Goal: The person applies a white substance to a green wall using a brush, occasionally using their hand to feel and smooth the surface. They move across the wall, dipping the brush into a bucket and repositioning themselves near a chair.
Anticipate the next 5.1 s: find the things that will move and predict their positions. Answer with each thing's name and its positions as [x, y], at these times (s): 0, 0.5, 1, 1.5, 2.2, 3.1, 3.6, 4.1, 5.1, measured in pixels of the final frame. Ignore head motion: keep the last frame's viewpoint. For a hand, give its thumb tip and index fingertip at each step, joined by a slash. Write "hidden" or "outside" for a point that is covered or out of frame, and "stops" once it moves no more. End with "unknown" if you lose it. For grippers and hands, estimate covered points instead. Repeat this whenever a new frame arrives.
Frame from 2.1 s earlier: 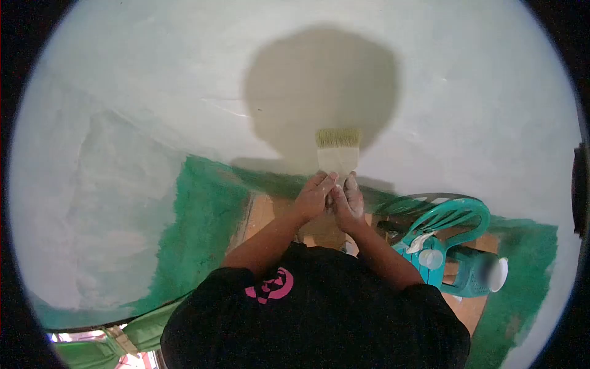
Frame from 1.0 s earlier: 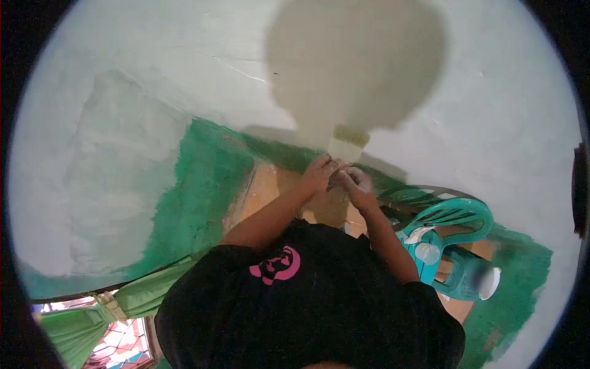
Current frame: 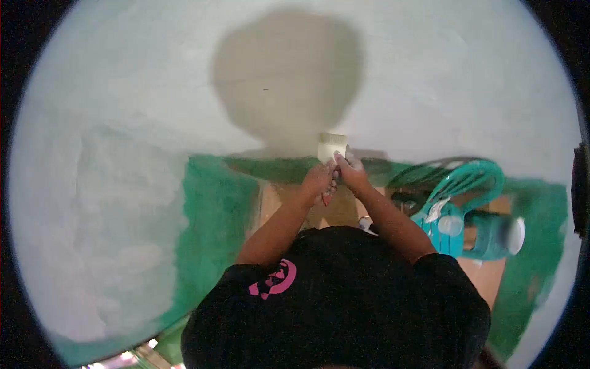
wide paintbrush with red-tipped handle: [331, 160] [371, 178] [437, 171] [470, 173] [472, 181] [508, 178] [509, 179] [511, 177] [502, 179]
left hand: [330, 161]/[336, 173] [372, 189]/[364, 190] [369, 167]/[372, 161] [399, 165]/[395, 157] [425, 163]/[416, 155] [439, 163]/[431, 155] [443, 164]/[433, 154] [442, 162]/[434, 154] [436, 159]/[431, 154]
right hand: [338, 156]/[335, 159] [367, 185]/[371, 167] [436, 162]/[448, 160] [477, 165]/[477, 158] [476, 172]/[476, 167] [511, 172]/[508, 168] [511, 172]/[510, 169] [512, 169]/[512, 167] [503, 173]/[503, 169]

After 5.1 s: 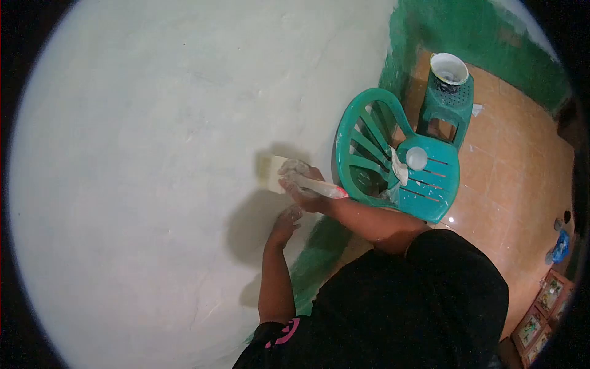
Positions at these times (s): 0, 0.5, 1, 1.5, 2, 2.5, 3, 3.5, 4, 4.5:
wide paintbrush with red-tipped handle: [295, 179] [277, 193] [212, 225] [206, 230] [188, 259] [196, 299] [205, 296] [308, 135] [321, 140] [336, 123]
left hand: [296, 213]/[299, 208] [266, 235]/[269, 224] [239, 276]/[240, 263] [235, 280]/[238, 266] [228, 290]/[229, 277] [222, 308]/[225, 297] [226, 309]/[228, 297] [252, 264]/[256, 250] [272, 218]/[276, 203] [279, 200]/[283, 186]
right hand: [285, 182]/[284, 176] [270, 199]/[265, 187] [208, 236]/[193, 218] [208, 238]/[195, 231] [191, 264]/[184, 260] [201, 300]/[188, 301] [205, 293]/[196, 295] [292, 127]/[299, 117] [305, 142]/[305, 129] [324, 123]/[329, 119]

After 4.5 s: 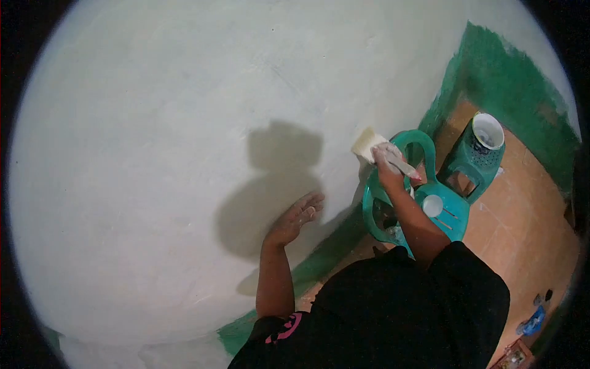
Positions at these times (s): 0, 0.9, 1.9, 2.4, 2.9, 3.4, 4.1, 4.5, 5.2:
wide paintbrush with red-tipped handle: [383, 154] [355, 175] [327, 191] [239, 191] [173, 237] [148, 276] [93, 310] [97, 298] [75, 303]
left hand: [312, 208]/[317, 195] [307, 209]/[313, 199] [249, 266]/[259, 247] [220, 264]/[227, 251] [221, 258]/[225, 256] [195, 288]/[189, 288] [163, 302]/[145, 296] stops
right hand: [373, 150]/[378, 147] [349, 176]/[350, 173] [309, 188]/[312, 180] [222, 191]/[209, 173] [166, 235]/[159, 231] [152, 274]/[136, 274] [95, 304]/[86, 297] [105, 295]/[97, 292] [83, 297]/[78, 297]

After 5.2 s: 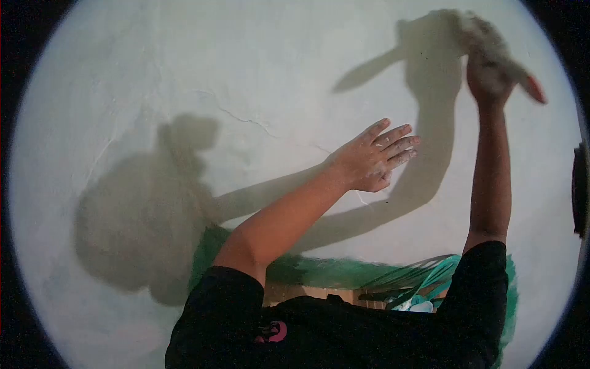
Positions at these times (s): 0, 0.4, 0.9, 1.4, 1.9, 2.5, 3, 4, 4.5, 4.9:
wide paintbrush with red-tipped handle: [495, 54] [465, 41] [386, 131] [381, 190] [424, 211] [562, 184] hidden hidden hidden hidden
left hand: [390, 174]/[410, 153] [352, 172]/[381, 152] [356, 185]/[373, 156] [370, 198]/[367, 168] [366, 215]/[357, 186] [438, 230]/[455, 200] [480, 260]/[493, 234] [520, 302]/[531, 287] [526, 316]/[535, 306] [531, 318]/[538, 307]
right hand: [463, 47]/[462, 31] [439, 43]/[435, 26] [387, 125]/[364, 103] [378, 184]/[362, 163] [423, 202]/[420, 188] [550, 183]/[549, 169] [572, 185]/[572, 176] unknown

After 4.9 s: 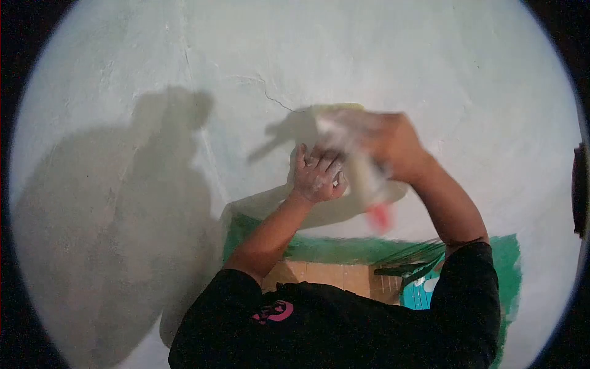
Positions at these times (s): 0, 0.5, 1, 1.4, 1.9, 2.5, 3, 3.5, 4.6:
wide paintbrush with red-tipped handle: [356, 160] [150, 26] [141, 30] [150, 9] [152, 10] [121, 62] [126, 45] [132, 36] [135, 58]
left hand: [279, 123]/[284, 97] [172, 51]/[173, 31] [161, 56]/[164, 39] [159, 56]/[162, 41] [154, 64]/[158, 49] [143, 77]/[150, 66] [138, 64]/[140, 54] [143, 64]/[144, 55] [152, 67]/[154, 59]
right hand: [273, 62]/[252, 50] [157, 18]/[149, 17] [145, 27]/[140, 25] [152, 7]/[149, 2] [150, 11]/[151, 7] [122, 61]/[120, 58] [126, 48]/[124, 47] [129, 42]/[130, 36] [138, 56]/[135, 52]

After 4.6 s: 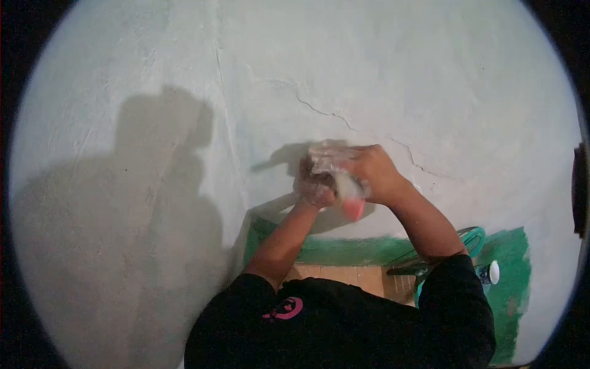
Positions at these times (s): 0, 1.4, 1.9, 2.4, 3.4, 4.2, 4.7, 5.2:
wide paintbrush with red-tipped handle: [341, 176] [373, 173] [362, 150] [429, 171] [417, 251] [375, 288] [369, 316] [375, 327]
left hand: [344, 182]/[342, 156] [344, 198]/[347, 176] [332, 187]/[333, 165] [357, 200]/[359, 172] [372, 276]/[379, 254] [379, 305]/[379, 306] [370, 318]/[377, 328] [372, 330]/[376, 335]
right hand: [347, 168]/[331, 147] [364, 175]/[356, 159] [339, 159]/[331, 142] [396, 164]/[402, 134] [405, 256]/[411, 235] [413, 284]/[422, 271] [364, 310]/[355, 321] [376, 319]/[368, 330]

